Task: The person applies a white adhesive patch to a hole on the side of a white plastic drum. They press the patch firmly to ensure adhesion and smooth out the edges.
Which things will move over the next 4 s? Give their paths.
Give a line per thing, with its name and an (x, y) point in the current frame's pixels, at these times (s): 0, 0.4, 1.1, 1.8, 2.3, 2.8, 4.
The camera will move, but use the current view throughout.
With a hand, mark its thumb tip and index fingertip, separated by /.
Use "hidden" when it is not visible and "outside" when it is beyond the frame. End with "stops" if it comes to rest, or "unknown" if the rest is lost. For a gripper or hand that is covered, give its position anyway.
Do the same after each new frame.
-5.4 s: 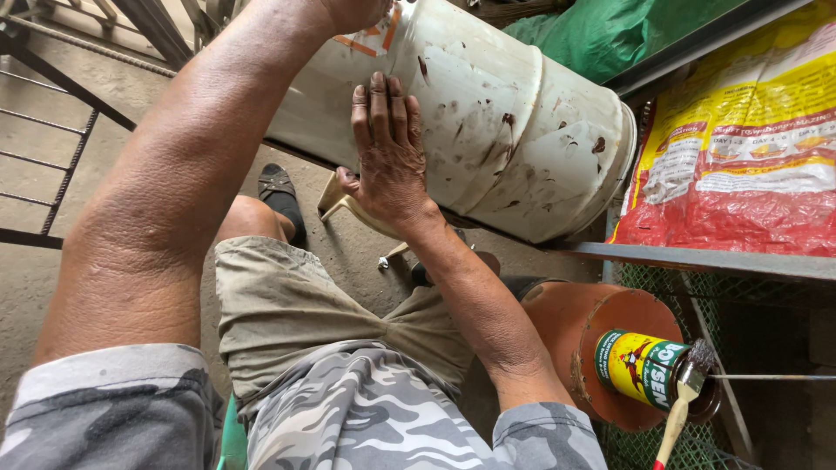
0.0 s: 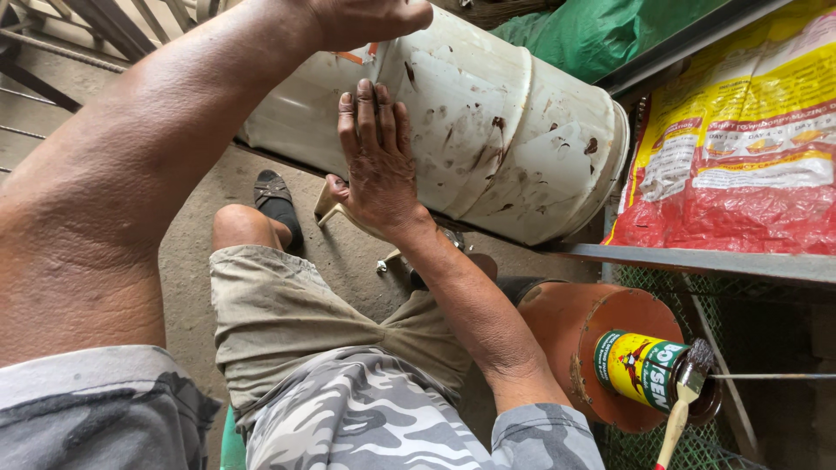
white adhesive patch with orange markings: (357, 54) (357, 55) (344, 37) (328, 15) (337, 9) (358, 18) (350, 20)
left hand: (394, 15)/(404, 14) (385, 25)/(403, 9) outside (354, 80)/(356, 49) (350, 80)/(353, 50) (356, 85)/(358, 54) (381, 108)/(385, 75)
right hand: (336, 176)/(345, 98) (329, 176)/(344, 100) (336, 176)/(349, 96) (417, 45)/(400, 8) (398, 5)/outside outside (407, 7)/outside

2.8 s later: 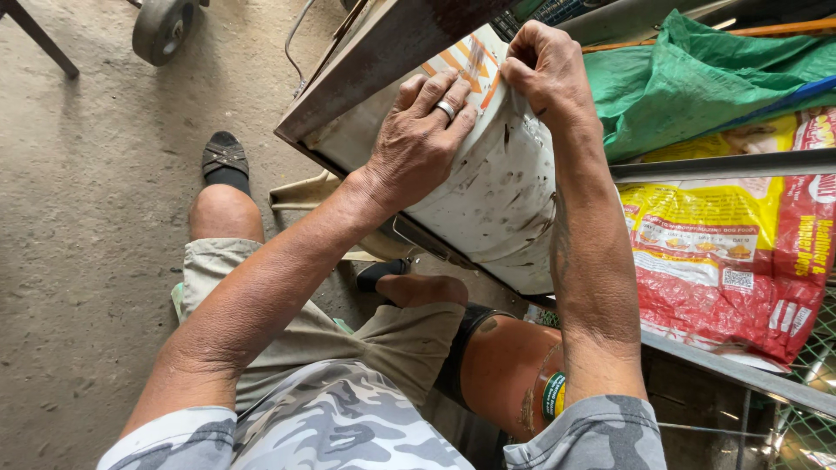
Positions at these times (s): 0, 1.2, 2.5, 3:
left hand: (454, 128)/(467, 102) (470, 156)/(485, 130) (469, 157)/(489, 131) unknown
right hand: (511, 62)/(516, 57) (520, 79)/(508, 61) (505, 58)/(512, 60) (521, 60)/(519, 59)

